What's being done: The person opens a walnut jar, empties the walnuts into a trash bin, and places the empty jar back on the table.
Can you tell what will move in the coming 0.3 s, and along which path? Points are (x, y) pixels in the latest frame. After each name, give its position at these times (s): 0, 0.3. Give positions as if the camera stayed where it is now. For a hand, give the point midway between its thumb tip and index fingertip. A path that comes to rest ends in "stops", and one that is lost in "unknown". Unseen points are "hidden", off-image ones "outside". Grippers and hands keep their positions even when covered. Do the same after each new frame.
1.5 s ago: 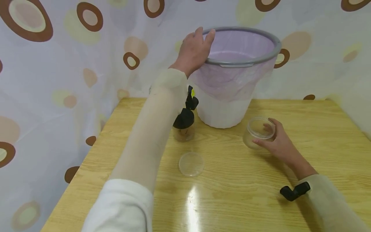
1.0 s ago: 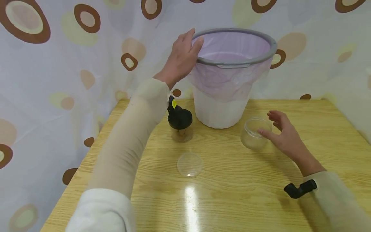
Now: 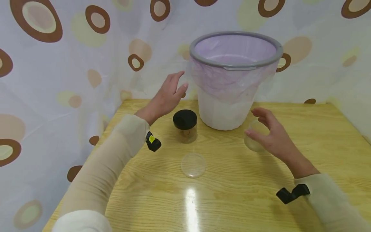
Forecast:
left hand: (190, 78) (190, 93)
right hand: (251, 120) (238, 122)

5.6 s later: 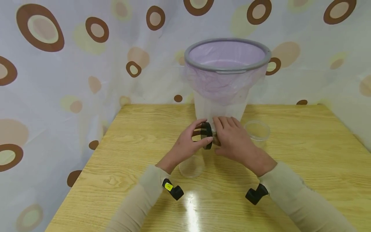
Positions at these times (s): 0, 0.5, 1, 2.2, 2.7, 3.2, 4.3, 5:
clear plastic walnut jar: (219, 136) (221, 138) (223, 140) (220, 141) (221, 141) (221, 143) stops
black jar lid: (206, 135) (209, 137) (212, 139) (209, 141) (211, 141) (210, 143) stops
left hand: (212, 127) (214, 128) (218, 134) (214, 132) (218, 138) (216, 135) stops
right hand: (218, 132) (218, 135) (221, 140) (218, 139) (220, 141) (219, 141) stops

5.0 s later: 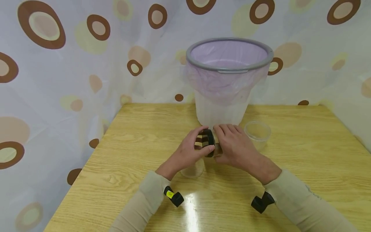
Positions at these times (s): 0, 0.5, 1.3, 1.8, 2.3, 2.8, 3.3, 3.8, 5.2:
black jar lid: (208, 143) (208, 141) (206, 143) (206, 143) (201, 142) (193, 139) (185, 141) (182, 145) (176, 147)
left hand: (215, 135) (216, 135) (213, 135) (213, 135) (209, 133) (200, 133) (194, 137) (190, 142) (185, 134)
right hand: (219, 142) (219, 142) (217, 143) (219, 143) (222, 142) (223, 141) (224, 141) (225, 142) (228, 139)

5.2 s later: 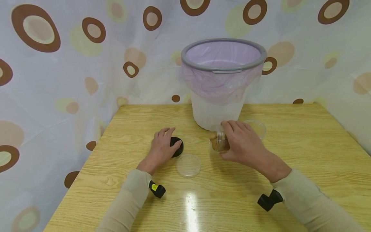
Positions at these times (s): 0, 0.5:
clear plastic walnut jar: (224, 140) (227, 133)
left hand: (182, 134) (182, 121)

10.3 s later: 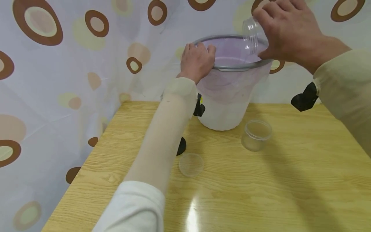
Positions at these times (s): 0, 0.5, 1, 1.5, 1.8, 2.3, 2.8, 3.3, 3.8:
clear plastic walnut jar: (257, 35) (259, 38) (261, 42) (263, 57) (262, 72) (248, 115) (239, 135) (233, 148) (235, 151)
left hand: (211, 55) (215, 45) (214, 54) (213, 59) stops
right hand: (261, 37) (261, 38) (264, 44) (261, 61) (260, 76) (245, 110) (237, 131) (232, 143) (236, 145)

